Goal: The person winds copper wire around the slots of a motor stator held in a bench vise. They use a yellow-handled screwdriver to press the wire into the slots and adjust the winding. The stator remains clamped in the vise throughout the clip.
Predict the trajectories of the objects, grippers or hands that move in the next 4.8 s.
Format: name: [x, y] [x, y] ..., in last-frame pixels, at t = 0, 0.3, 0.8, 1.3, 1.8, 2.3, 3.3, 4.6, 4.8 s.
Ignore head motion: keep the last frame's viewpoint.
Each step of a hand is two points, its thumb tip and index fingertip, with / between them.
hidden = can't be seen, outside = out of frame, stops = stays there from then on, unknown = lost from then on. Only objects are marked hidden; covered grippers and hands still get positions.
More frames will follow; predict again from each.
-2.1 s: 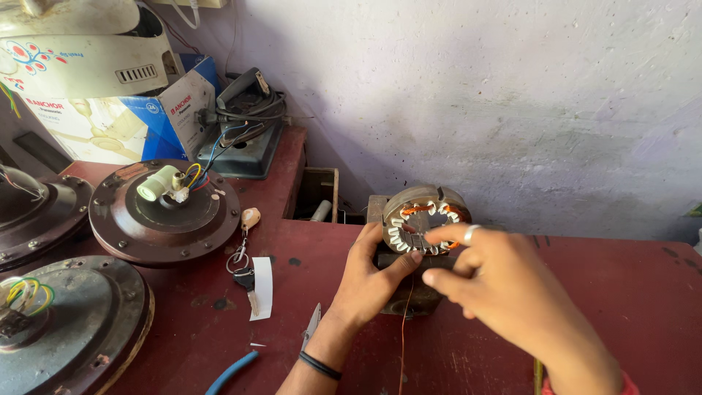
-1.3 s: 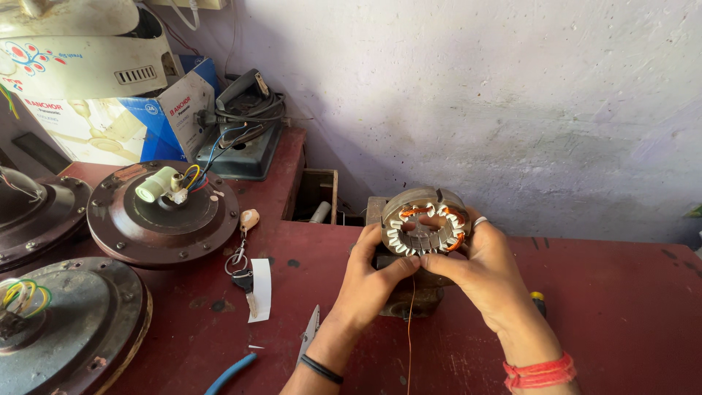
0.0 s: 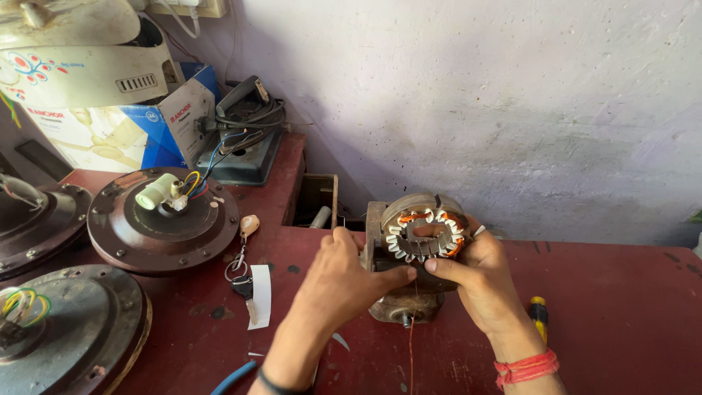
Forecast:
thin copper winding wire: [412, 324] [414, 359] [415, 255] [406, 357] [397, 356] [404, 352] [398, 365] [398, 356] [384, 364]
left hand: [413, 272]/[365, 250] [431, 323]/[405, 326] [408, 295]/[395, 314] [417, 263]/[406, 314] [410, 267]/[403, 310] [414, 253]/[405, 296] [417, 260]/[401, 288] [419, 262]/[412, 230] [415, 266]/[411, 236]
right hand: [428, 263]/[435, 221] [428, 265]/[426, 232] [424, 267]/[422, 232] [426, 260]/[426, 230] [425, 263]/[421, 234] stops

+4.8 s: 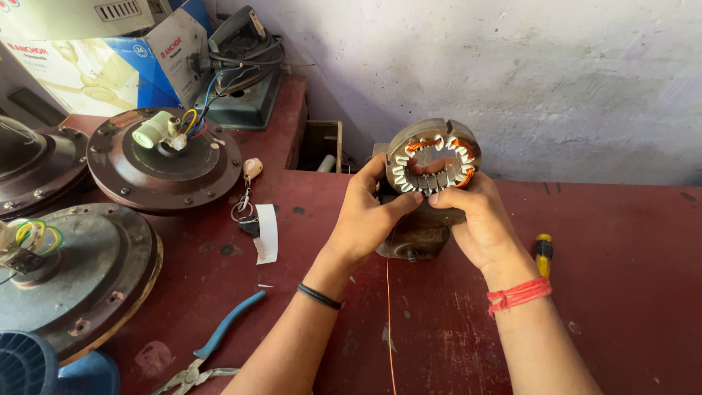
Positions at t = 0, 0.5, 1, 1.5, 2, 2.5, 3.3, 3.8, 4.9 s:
thin copper winding wire: [388, 291] [382, 280] [396, 277] [394, 276] [388, 276] [391, 275] [383, 274] [387, 270] [413, 268]
right hand: [439, 195]/[430, 169] [441, 190]/[431, 166] [440, 191]/[425, 173] [443, 192]/[429, 166] [443, 188]/[431, 171] [445, 189]/[438, 182] [447, 192]/[435, 167] [524, 166]/[518, 168] [453, 353]/[475, 354]

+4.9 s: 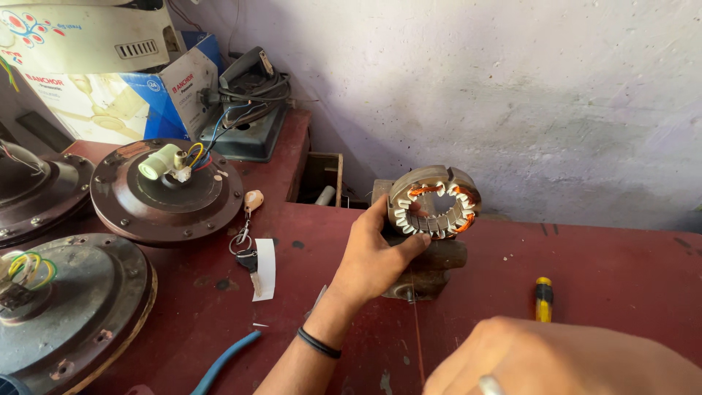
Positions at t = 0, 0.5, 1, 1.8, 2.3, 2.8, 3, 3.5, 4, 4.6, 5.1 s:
thin copper winding wire: [417, 318] [430, 317] [440, 243] [381, 314] [385, 315] [386, 317] [388, 317] [386, 318] [385, 313] [379, 321] [412, 299]
right hand: outside outside [465, 250]/[477, 237] [443, 233]/[435, 203] [445, 239]/[442, 205] [447, 237]/[441, 207] [446, 236]/[442, 208] [444, 238]/[440, 209] [466, 248]/[465, 220] [414, 332]/[389, 299] [429, 360]/[434, 351]

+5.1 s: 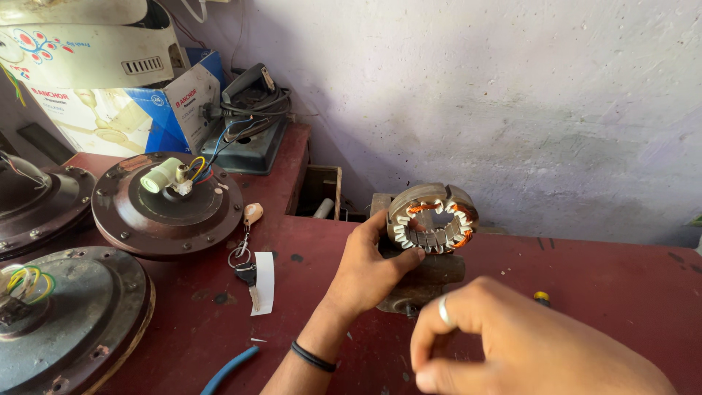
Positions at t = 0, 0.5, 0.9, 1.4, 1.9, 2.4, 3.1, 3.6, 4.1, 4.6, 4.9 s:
thin copper winding wire: [410, 313] [404, 325] [383, 327] [372, 339] [381, 317] [434, 271] [435, 267] [435, 258] [405, 357] stops
left hand: [421, 254]/[419, 227] [421, 263]/[422, 228] [409, 263]/[415, 224] [410, 247]/[394, 264] [399, 215]/[398, 235] [404, 231]/[392, 238] [407, 254]/[395, 271] [431, 263]/[417, 288] [419, 244]/[420, 277] [424, 240]/[417, 284] [426, 242]/[417, 285]
right hand: [428, 375]/[432, 365] [457, 265]/[456, 252] [440, 253]/[437, 237] [442, 260]/[446, 257] [433, 268]/[443, 269] [452, 267]/[447, 260] [456, 259]/[459, 255] [446, 248]/[452, 248] [437, 261]/[445, 269] [456, 271]/[478, 260] [437, 276]/[451, 206]

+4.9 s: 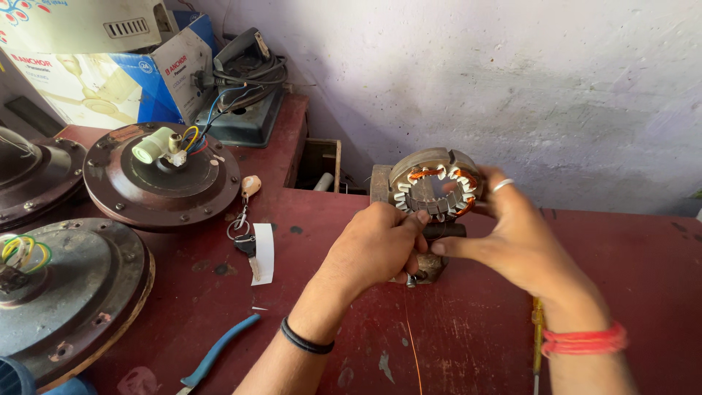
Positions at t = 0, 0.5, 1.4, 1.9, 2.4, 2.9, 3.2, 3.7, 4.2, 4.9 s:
thin copper winding wire: [409, 324] [414, 318] [423, 317] [408, 333] [425, 341] [440, 310] [425, 319] [433, 303] [437, 299] [438, 308]
left hand: [428, 211]/[417, 254] [427, 209]/[417, 253] [436, 218]/[427, 260] [430, 227]/[413, 271] [427, 236]/[407, 275] [427, 220]/[409, 256] [428, 230]/[392, 245] [421, 221]/[417, 190] [422, 219]/[420, 195] [421, 220]/[417, 190]
right hand: [438, 245]/[453, 175] [433, 238]/[438, 180] [438, 221]/[440, 184] [432, 225]/[434, 194] [429, 225]/[432, 195] [428, 225]/[430, 192] [428, 225]/[430, 195] [430, 225]/[437, 190] [454, 238]/[476, 227] [416, 242]/[425, 232]

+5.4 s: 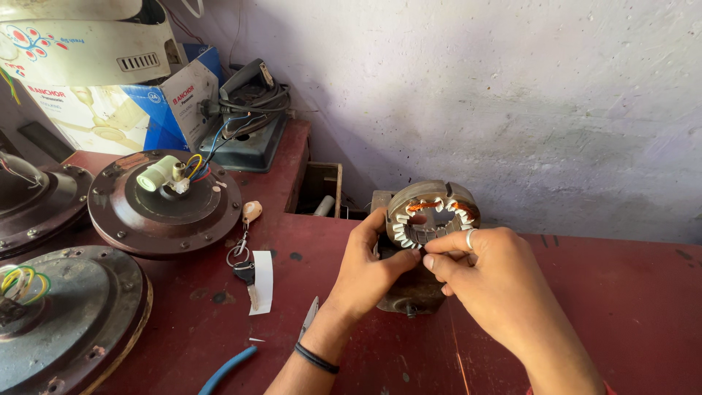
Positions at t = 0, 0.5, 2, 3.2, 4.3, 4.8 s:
thin copper winding wire: [455, 338] [443, 334] [475, 356] [434, 328] [417, 343] [423, 352]
left hand: [418, 253]/[417, 221] [402, 251]/[412, 214] [417, 249]/[412, 217] [432, 256]/[393, 219] [432, 242]/[433, 269] [421, 263]/[417, 307]
right hand: [426, 256]/[428, 244] [417, 257]/[423, 239] [424, 266]/[428, 254] [436, 243]/[430, 223] [434, 251]/[428, 224] [431, 257]/[424, 225]

